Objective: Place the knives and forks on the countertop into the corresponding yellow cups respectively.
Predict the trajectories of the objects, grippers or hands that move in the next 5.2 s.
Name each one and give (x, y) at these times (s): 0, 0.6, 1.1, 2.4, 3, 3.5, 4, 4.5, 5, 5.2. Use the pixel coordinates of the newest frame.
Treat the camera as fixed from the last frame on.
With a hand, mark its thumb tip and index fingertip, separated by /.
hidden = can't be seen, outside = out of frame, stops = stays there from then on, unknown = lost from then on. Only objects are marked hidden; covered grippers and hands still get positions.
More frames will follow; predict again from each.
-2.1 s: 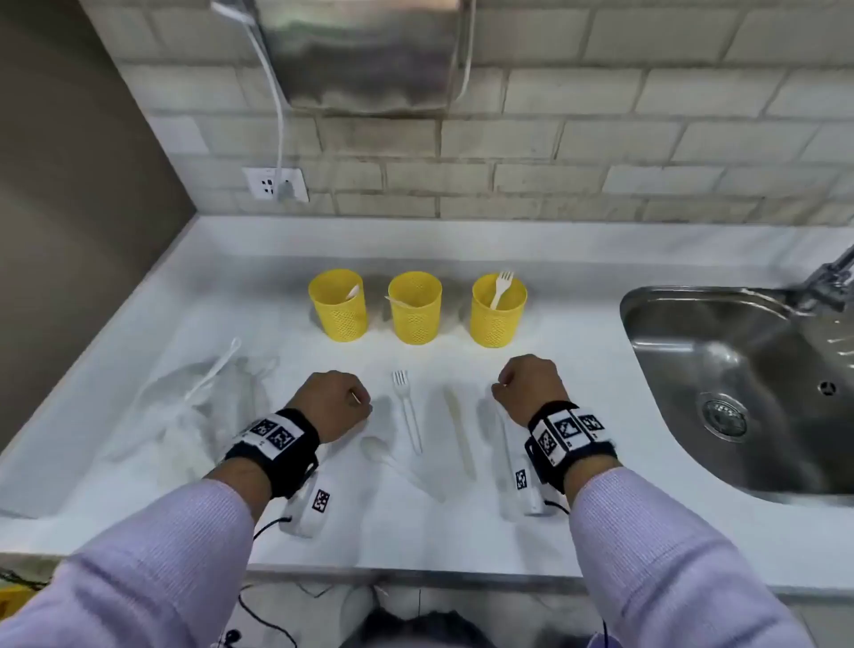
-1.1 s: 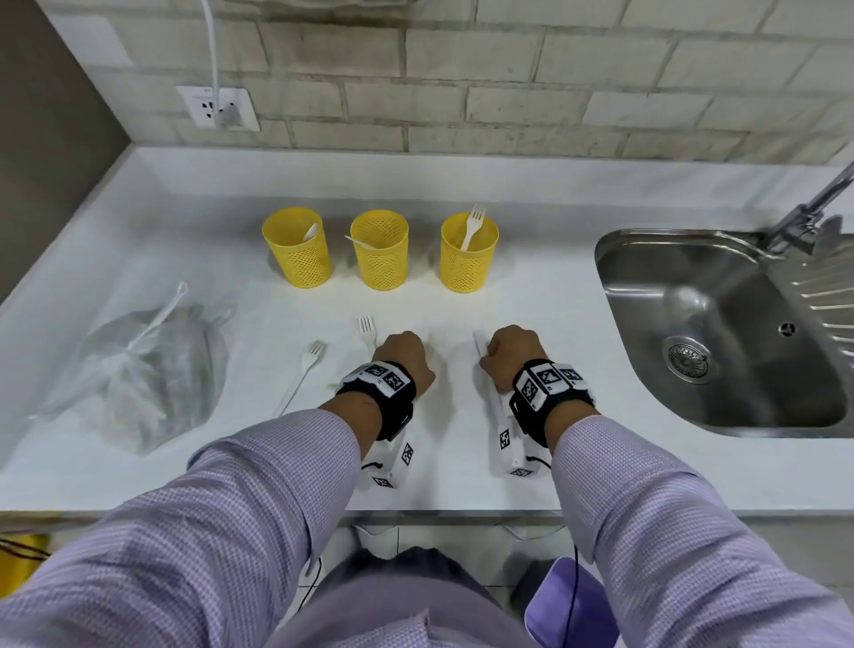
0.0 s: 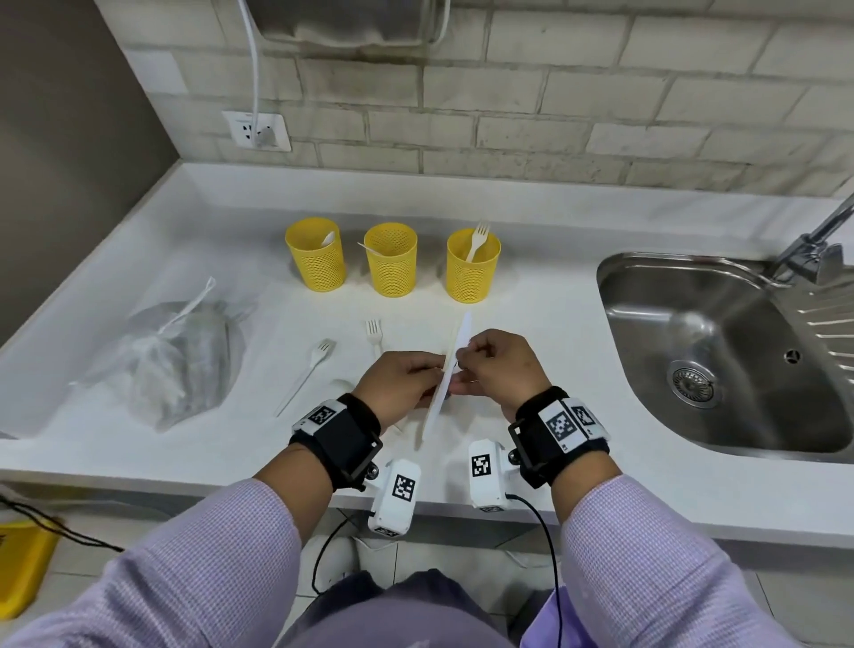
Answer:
white plastic knife: (447, 374) (372, 336) (292, 329) (277, 312) (279, 306) (280, 302) (271, 296) (240, 275) (245, 254) (249, 252)
cream plastic knife: (435, 398) (370, 344) hidden (278, 314) (282, 311) (281, 306) (273, 300) (242, 279) (246, 258) (249, 255)
white plastic fork: (307, 375) (307, 375) hidden (303, 346) (317, 333) (311, 320) (302, 324) (277, 298) (274, 275) (278, 270)
white plastic fork: (375, 337) (375, 337) (375, 337) (353, 332) (310, 329) (303, 316) (295, 320) (270, 294) (266, 266) (268, 259)
white plastic spoon: (361, 405) (361, 405) (361, 405) (361, 405) (361, 405) (361, 405) (361, 405) (362, 305) (340, 186) (335, 172)
left hand: (437, 376)/(456, 370) (360, 365)/(366, 371) (302, 362)/(277, 357) (297, 349)/(269, 339) (312, 339)/(280, 331) (314, 340)/(276, 325) (305, 333)/(270, 325) (279, 310)/(244, 306) (280, 284)/(245, 283) (282, 278)/(250, 280)
right hand: (463, 359)/(467, 359) (376, 345)/(386, 350) (386, 391)/(379, 390) (366, 351)/(370, 348) (331, 347)/(324, 341) (336, 361)/(335, 347) (369, 405)/(371, 395) (342, 327)/(351, 299) (341, 170)/(345, 139) (346, 155)/(339, 135)

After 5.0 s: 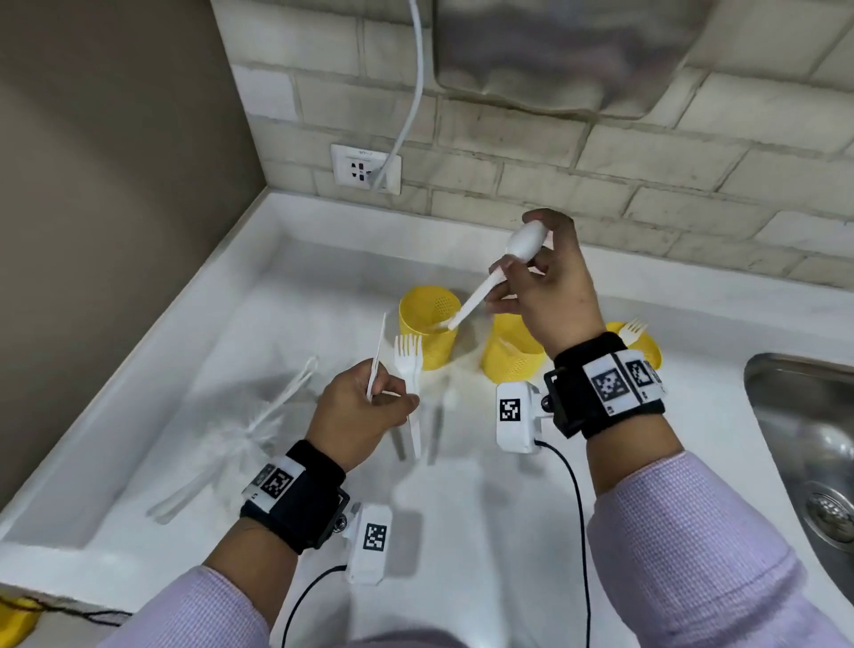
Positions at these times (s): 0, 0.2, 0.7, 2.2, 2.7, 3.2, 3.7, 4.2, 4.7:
white plastic knife: (378, 357) (378, 350) (375, 341) (483, 350) (547, 364) (563, 343) (571, 328) (547, 299) (534, 307)
cream plastic knife: (376, 361) (377, 354) (374, 344) (482, 354) (549, 367) (564, 346) (569, 328) (547, 301) hidden
white plastic fork: (411, 387) (413, 378) (409, 366) (519, 377) (610, 382) (662, 332) (618, 346) (592, 341) (592, 341)
white plastic fork: (414, 387) (414, 377) (409, 364) (524, 377) (615, 383) (664, 332) (621, 349) (605, 349) (605, 349)
white plastic spoon: (496, 274) (490, 253) (443, 290) (430, 318) stops
left hand: (418, 401)/(376, 397) (418, 390)/(380, 391) (414, 377)/(380, 380) (525, 401)/(506, 392) (590, 403)/(572, 407) (553, 352)/(568, 370) (575, 305)/(575, 313) (551, 287)/(537, 287) (556, 286)/(533, 259)
right hand: (514, 264)/(527, 227) (516, 241)/(519, 220) (448, 285)/(445, 278) (530, 367)/(537, 348) (617, 357)/(620, 362) (681, 306)/(686, 317) (639, 349)/(640, 330) (635, 377)/(637, 369) (629, 382)/(627, 375)

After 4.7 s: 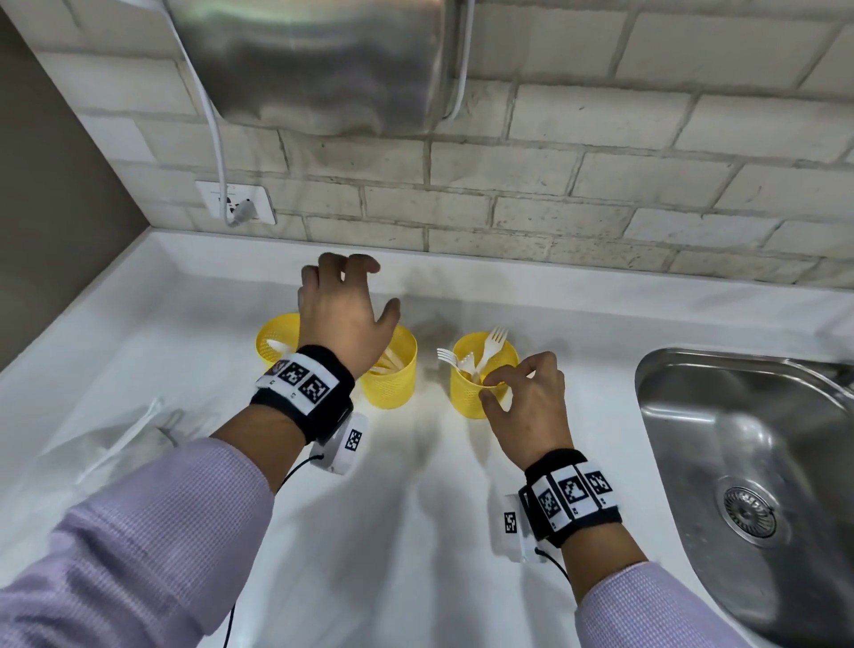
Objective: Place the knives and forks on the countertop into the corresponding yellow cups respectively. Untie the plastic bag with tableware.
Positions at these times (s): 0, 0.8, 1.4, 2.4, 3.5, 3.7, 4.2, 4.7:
white plastic knife: (380, 327) (371, 342) stops
translucent plastic bag of tableware: (93, 468) (93, 468) (93, 468) (93, 468) (239, 545) (299, 551) (362, 555) (329, 558)
left hand: (391, 305)/(368, 279) (388, 371)/(399, 371) (402, 376)/(404, 362) (8, 567)/outside (198, 537)/(218, 481) (265, 544)/(276, 485) (336, 589)/(321, 528) (283, 543)/(282, 503)
right hand: (487, 394)/(486, 386) (477, 390)/(474, 383) (471, 384)/(472, 377) (157, 552)/(195, 486) (254, 573)/(282, 510) (313, 581)/(348, 511) (377, 562)/(381, 495) (369, 527)/(361, 506)

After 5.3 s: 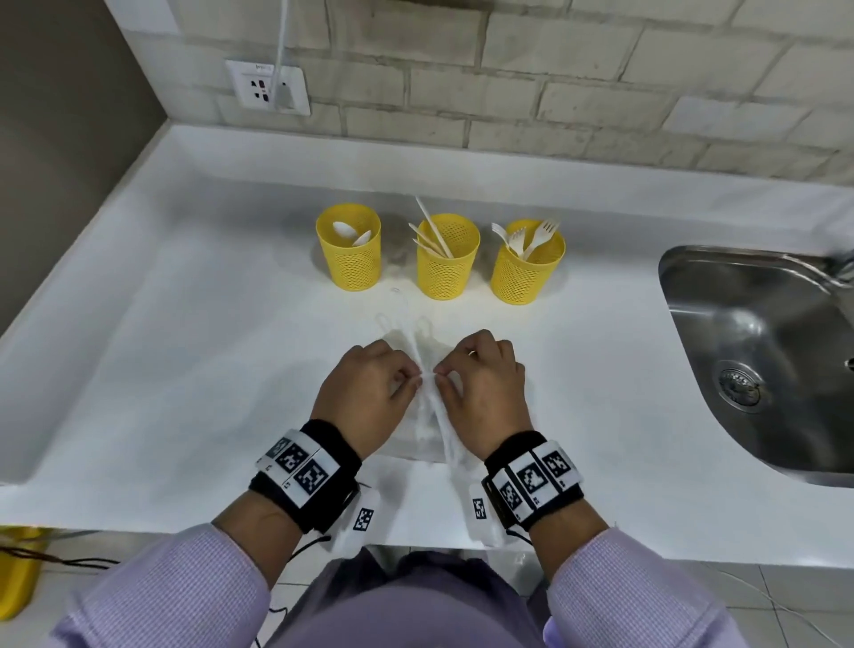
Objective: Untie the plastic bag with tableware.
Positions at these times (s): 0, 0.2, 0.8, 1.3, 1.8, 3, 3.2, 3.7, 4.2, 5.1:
translucent plastic bag of tableware: (424, 401) (424, 398) (424, 394) (412, 398) (401, 391) (408, 368) (409, 373) (413, 390) (409, 384) (419, 395)
left hand: (414, 382)/(414, 382) (385, 372)/(385, 371) (400, 365)/(384, 339) (332, 323)/(321, 336) (359, 308)/(357, 299) (320, 268)/(320, 268) (321, 301)/(344, 317) (334, 307)/(317, 302) (352, 328)/(350, 342) (371, 384)/(322, 405)
right hand: (443, 381)/(440, 378) (471, 373)/(468, 370) (465, 379)/(473, 343) (534, 356)/(549, 363) (426, 339)/(444, 352) (516, 318)/(534, 302) (521, 349)/(532, 335) (507, 342)/(551, 308) (489, 355)/(496, 371) (483, 371)/(508, 392)

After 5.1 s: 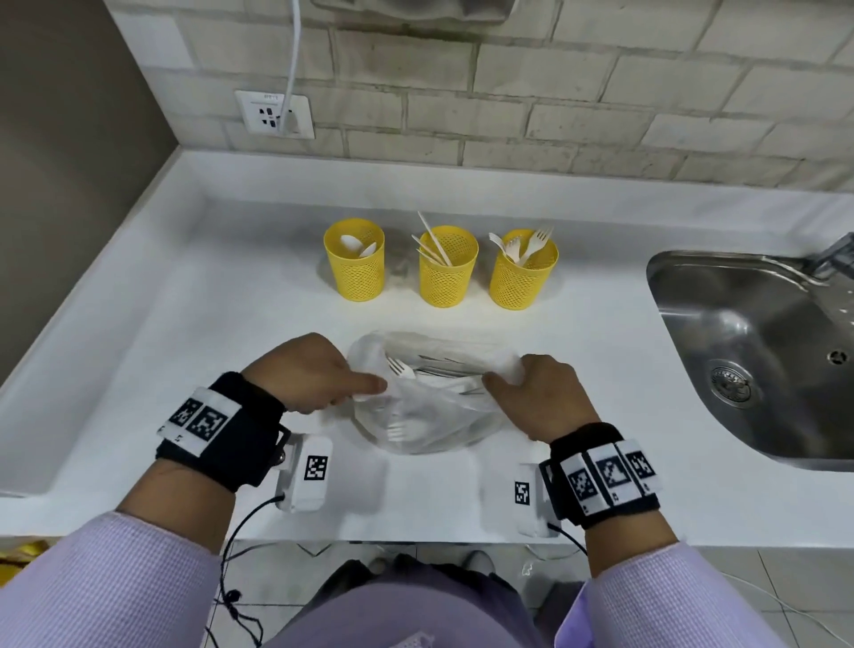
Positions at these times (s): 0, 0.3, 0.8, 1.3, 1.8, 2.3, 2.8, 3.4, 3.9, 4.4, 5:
left hand: (384, 383)/(338, 404) (357, 378)/(359, 369) (353, 367)/(374, 367) (370, 368)/(368, 379) (348, 361)/(376, 358) (375, 345)/(377, 349) (364, 324)/(377, 346) (363, 332)/(372, 342) (378, 350)/(357, 348) (354, 353)/(363, 363) (347, 401)/(345, 397)
right hand: (488, 369)/(512, 388) (486, 384)/(485, 381) (509, 373)/(498, 366) (496, 391)/(509, 407) (521, 390)/(514, 379) (494, 366)/(506, 382) (511, 353)/(506, 362) (490, 342)/(493, 364) (486, 355)/(504, 361) (501, 373)/(498, 377) (479, 408)/(485, 404)

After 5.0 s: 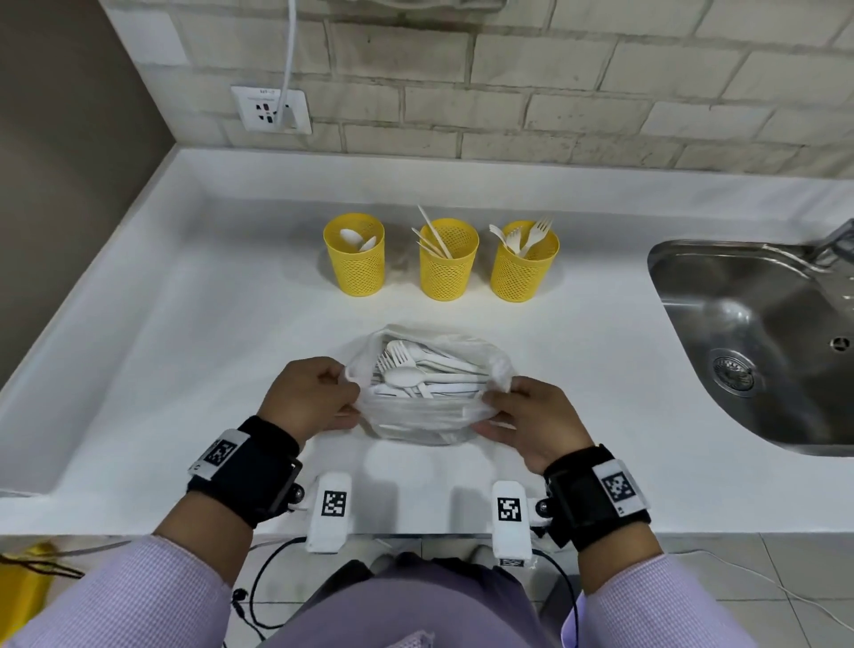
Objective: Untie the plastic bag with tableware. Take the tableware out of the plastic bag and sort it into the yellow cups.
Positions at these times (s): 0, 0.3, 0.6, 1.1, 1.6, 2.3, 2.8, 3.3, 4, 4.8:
left hand: (350, 394)/(348, 391) (350, 416)/(370, 382) (356, 361)/(353, 362) (369, 341)/(377, 351) (384, 326)/(371, 347) (385, 348)/(368, 340) (384, 334)/(365, 316) (380, 347)/(359, 330) (391, 398)/(365, 394) (389, 400)/(382, 377)
right hand: (483, 399)/(489, 395) (484, 410)/(478, 377) (506, 386)/(509, 374) (500, 350)/(489, 357) (479, 342)/(473, 363) (481, 359)/(492, 367) (479, 392)/(488, 387) (465, 385)/(475, 383) (440, 383)/(451, 390) (467, 405)/(466, 411)

